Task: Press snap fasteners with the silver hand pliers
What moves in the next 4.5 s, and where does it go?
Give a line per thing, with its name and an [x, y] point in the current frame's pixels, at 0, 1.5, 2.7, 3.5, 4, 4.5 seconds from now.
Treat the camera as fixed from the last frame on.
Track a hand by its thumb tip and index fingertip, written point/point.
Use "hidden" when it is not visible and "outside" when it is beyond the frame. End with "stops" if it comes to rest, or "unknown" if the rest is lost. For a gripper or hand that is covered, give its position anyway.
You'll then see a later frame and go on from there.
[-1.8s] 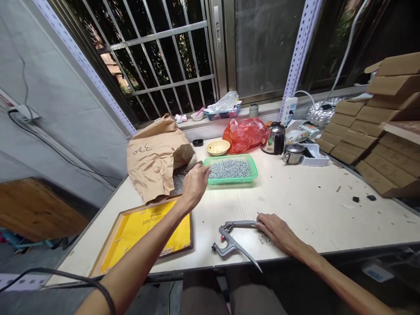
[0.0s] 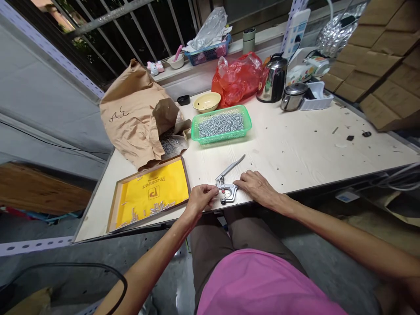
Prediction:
silver hand pliers: [227, 186] [229, 185] [238, 182] [241, 188] [225, 193] [229, 189]
left hand: [223, 189]/[218, 192] [230, 197]/[224, 202] [237, 191]/[238, 178] [245, 193]/[240, 189] [239, 203]/[227, 184] [236, 200]/[225, 182]
right hand: [242, 187]/[235, 185] [239, 190]/[229, 169] [242, 188]/[233, 169] [244, 190]/[251, 192] unknown

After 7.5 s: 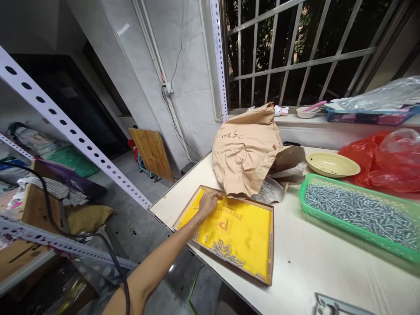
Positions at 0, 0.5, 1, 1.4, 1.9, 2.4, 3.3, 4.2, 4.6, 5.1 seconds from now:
silver hand pliers: [345, 308] [345, 308] outside outside outside outside [354, 285] [375, 293] [358, 282] [363, 294]
left hand: [214, 199]/[221, 198] [220, 215]/[215, 206] [218, 237]/[214, 224] [228, 234]/[229, 234] [245, 230]/[243, 232] [276, 254]/[271, 250] [333, 306]/[322, 301] [344, 314]/[321, 301] [341, 282]/[325, 281] [350, 295]/[327, 293]

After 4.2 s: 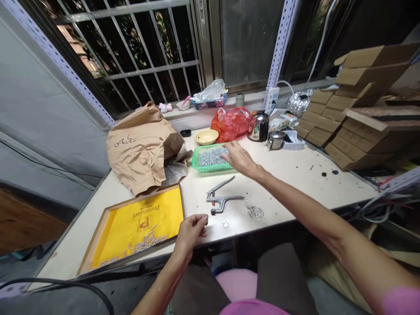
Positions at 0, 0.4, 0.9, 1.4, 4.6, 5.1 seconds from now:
silver hand pliers: [220, 197] [221, 198] [223, 201] [224, 213] [226, 220] [226, 220]
left hand: [210, 217]/[208, 220] [214, 203]/[211, 209] [220, 206]/[215, 214] [223, 221]/[216, 230] [219, 233]/[219, 239] [222, 232]/[219, 240]
right hand: [223, 158]/[222, 156] [237, 200]/[233, 202] [238, 204]/[235, 206] [242, 217]/[236, 216] unknown

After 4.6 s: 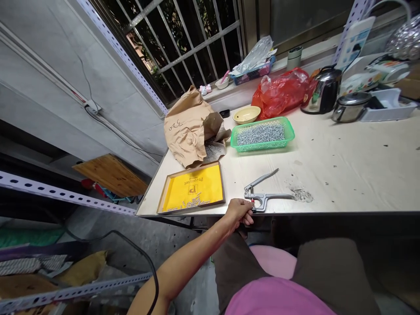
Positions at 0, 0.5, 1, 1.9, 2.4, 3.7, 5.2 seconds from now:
silver hand pliers: [261, 194] [261, 194] [261, 194] [260, 191] [261, 191] [276, 186] [256, 187]
left hand: [254, 204]/[253, 208] [256, 204]/[253, 210] [257, 202]/[254, 207] [254, 201]/[254, 206] [254, 201]/[253, 205] [275, 193]/[273, 188] [247, 195]/[245, 197]

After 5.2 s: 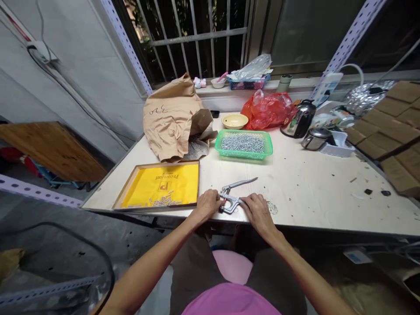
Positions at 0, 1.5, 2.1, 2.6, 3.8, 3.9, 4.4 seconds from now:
silver hand pliers: [232, 197] [234, 199] [235, 198] [234, 199] [231, 202] [234, 202] [244, 200]
left hand: [221, 204]/[219, 205] [187, 192]/[188, 194] [228, 200]/[223, 206] [228, 206]/[222, 211] [225, 207]/[221, 211] [231, 206]/[229, 203] [242, 210]/[244, 193]
right hand: [243, 205]/[240, 202] [243, 206]/[241, 202] [243, 203]/[241, 200] [243, 204]/[240, 202] [242, 207]/[243, 198] [242, 208]/[243, 199] [247, 211]/[247, 196]

